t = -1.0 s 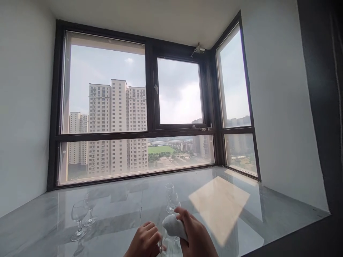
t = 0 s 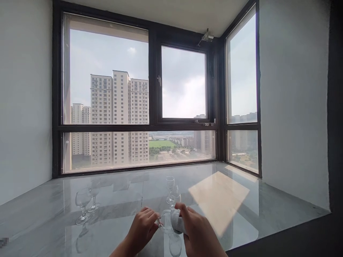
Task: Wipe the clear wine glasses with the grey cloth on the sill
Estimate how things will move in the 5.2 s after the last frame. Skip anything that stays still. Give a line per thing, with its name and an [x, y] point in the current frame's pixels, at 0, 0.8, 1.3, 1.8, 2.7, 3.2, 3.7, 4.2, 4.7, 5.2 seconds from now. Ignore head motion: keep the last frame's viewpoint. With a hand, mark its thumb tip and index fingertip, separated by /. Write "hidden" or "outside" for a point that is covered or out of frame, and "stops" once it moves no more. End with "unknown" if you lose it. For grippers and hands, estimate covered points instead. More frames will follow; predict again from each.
grey cloth: [178, 221] [175, 233] [189, 205] [196, 210] [195, 212] [196, 215] [196, 213] [190, 209] [179, 218] [168, 226]
clear wine glass: [166, 221] [165, 228] [151, 200] [152, 209] [159, 193] stops
clear wine glass: [83, 206] [83, 206] [83, 206] [83, 206] [83, 206] [81, 210] [89, 200] [144, 215] [151, 214] [157, 213]
left hand: [158, 219]/[158, 222] [159, 221]/[159, 230] [153, 207]/[153, 209] [156, 209]/[153, 214] [154, 212]/[157, 208] [99, 199]/[78, 200] [100, 198]/[87, 197] [150, 215]/[151, 201] unknown
right hand: [189, 239]/[174, 210] [189, 246]/[172, 214] [196, 214]/[192, 193] [203, 216]/[199, 200] [201, 218]/[198, 202] [199, 217]/[199, 205] [200, 218]/[199, 204] [193, 216]/[193, 197] unknown

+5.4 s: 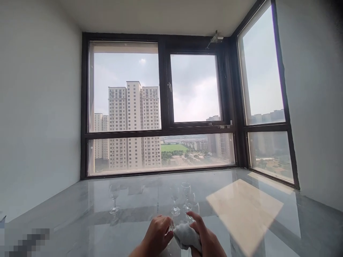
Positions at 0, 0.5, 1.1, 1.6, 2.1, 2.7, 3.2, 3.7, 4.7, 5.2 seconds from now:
grey cloth: [187, 236] [194, 232] [219, 212] [220, 221] [220, 222] [220, 224] [221, 226] [222, 223] [191, 234] [203, 217]
clear wine glass: [174, 229] [177, 228] [167, 217] [172, 215] [177, 214] [176, 209] stops
clear wine glass: [114, 198] [114, 198] [114, 198] [114, 198] [114, 198] [114, 198] [114, 196] [141, 193] [176, 225] [175, 222]
left hand: [172, 227]/[170, 230] [178, 232]/[172, 232] [170, 220]/[168, 222] [172, 226]/[171, 222] [174, 236]/[178, 228] [160, 210]/[161, 213] [121, 201]/[110, 199] [142, 199]/[141, 192] [172, 227]/[176, 220] [178, 231]/[177, 230]
right hand: [195, 250]/[187, 214] [206, 244]/[194, 210] [224, 220]/[223, 203] [227, 229]/[222, 211] [228, 230]/[222, 211] [228, 231]/[223, 212] [225, 230]/[223, 215] [227, 230]/[223, 213] [202, 252]/[193, 213] [215, 232]/[207, 207]

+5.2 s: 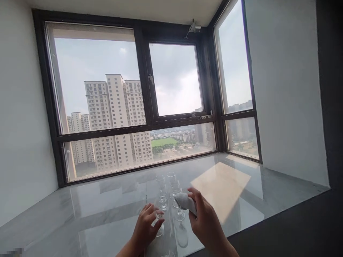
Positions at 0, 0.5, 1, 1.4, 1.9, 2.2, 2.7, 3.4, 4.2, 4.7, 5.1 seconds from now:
grey cloth: [185, 202] [203, 200] [206, 202] [206, 202] [207, 201] stops
clear wine glass: [162, 191] [162, 191] [162, 191] [162, 191] [162, 191] [162, 191] [162, 191] [162, 191] [162, 191] [161, 189] [140, 209]
clear wine glass: [163, 201] [163, 201] [163, 201] [163, 201] [163, 201] [163, 201] [163, 201] [145, 207] [106, 210] stops
clear wine glass: [160, 211] [161, 212] [162, 213] [162, 213] [135, 203] [113, 196] stops
right hand: [195, 212]/[188, 192] [209, 205]/[207, 192] [210, 206]/[209, 196] [211, 206]/[209, 196] [211, 205]/[210, 198] [212, 205]/[210, 197] [212, 204]/[211, 193] stops

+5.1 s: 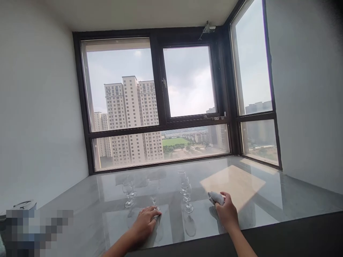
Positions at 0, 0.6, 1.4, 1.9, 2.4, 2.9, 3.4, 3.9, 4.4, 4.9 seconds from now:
clear wine glass: [154, 196] [123, 202] stops
clear wine glass: [187, 198] [187, 198] [187, 198] [187, 198] [181, 200] [148, 186] [144, 184] stops
clear wine glass: [185, 189] [185, 189] [185, 189] [185, 189] [185, 189] [185, 189] [185, 189] [185, 189] [181, 194] [142, 191]
left hand: [154, 221]/[162, 214] [122, 222]/[128, 218] [125, 221]/[129, 214] [169, 234]/[172, 218] [186, 222]/[186, 210] [153, 198]/[152, 193] [147, 198]/[147, 193] [178, 212]/[177, 202] [189, 213]/[186, 203] [150, 208]/[147, 200]

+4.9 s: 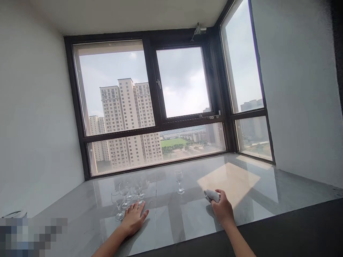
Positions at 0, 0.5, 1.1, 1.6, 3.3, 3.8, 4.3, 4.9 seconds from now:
grey cloth: [212, 196] [213, 196] [210, 195] [211, 195] hidden hidden [165, 234] [198, 216]
clear wine glass: [180, 182] [180, 182] [152, 202] [167, 193] [130, 208] [132, 206] stops
left hand: [147, 210]/[144, 202] [179, 203]/[177, 193] [157, 218]/[161, 218] [160, 203]/[164, 202] [133, 227]/[134, 229] [139, 228]/[141, 216] [134, 226]/[137, 233] [137, 225]/[137, 233]

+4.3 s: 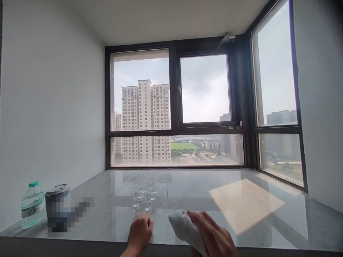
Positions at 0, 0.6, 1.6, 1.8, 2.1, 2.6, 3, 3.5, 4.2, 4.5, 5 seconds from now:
grey cloth: [185, 228] [209, 225] [209, 222] [209, 223] [209, 222] [209, 221] [209, 222] [209, 222] [209, 221] [208, 221] [209, 224]
clear wine glass: [147, 198] [147, 198] [147, 198] [147, 198] [147, 198] [147, 198] [147, 198] [147, 198] [147, 198] [148, 196] [197, 201]
left hand: [148, 218]/[149, 225] [150, 218]/[149, 225] [150, 217]/[150, 226] [150, 218]/[149, 226] [150, 217]/[149, 226] [150, 217]/[149, 226] [150, 217]/[149, 226] [150, 217]/[149, 226] [144, 210]/[140, 203] [148, 201]/[148, 201] [189, 205]/[191, 205]
right hand: [199, 233]/[189, 210] [215, 230]/[209, 213] [216, 230]/[211, 215] [217, 231]/[210, 215] [217, 232]/[211, 215] [217, 231]/[211, 214] [217, 230]/[211, 214] [217, 231]/[211, 214] [217, 232]/[211, 214] [217, 234]/[210, 214] [217, 236]/[213, 214]

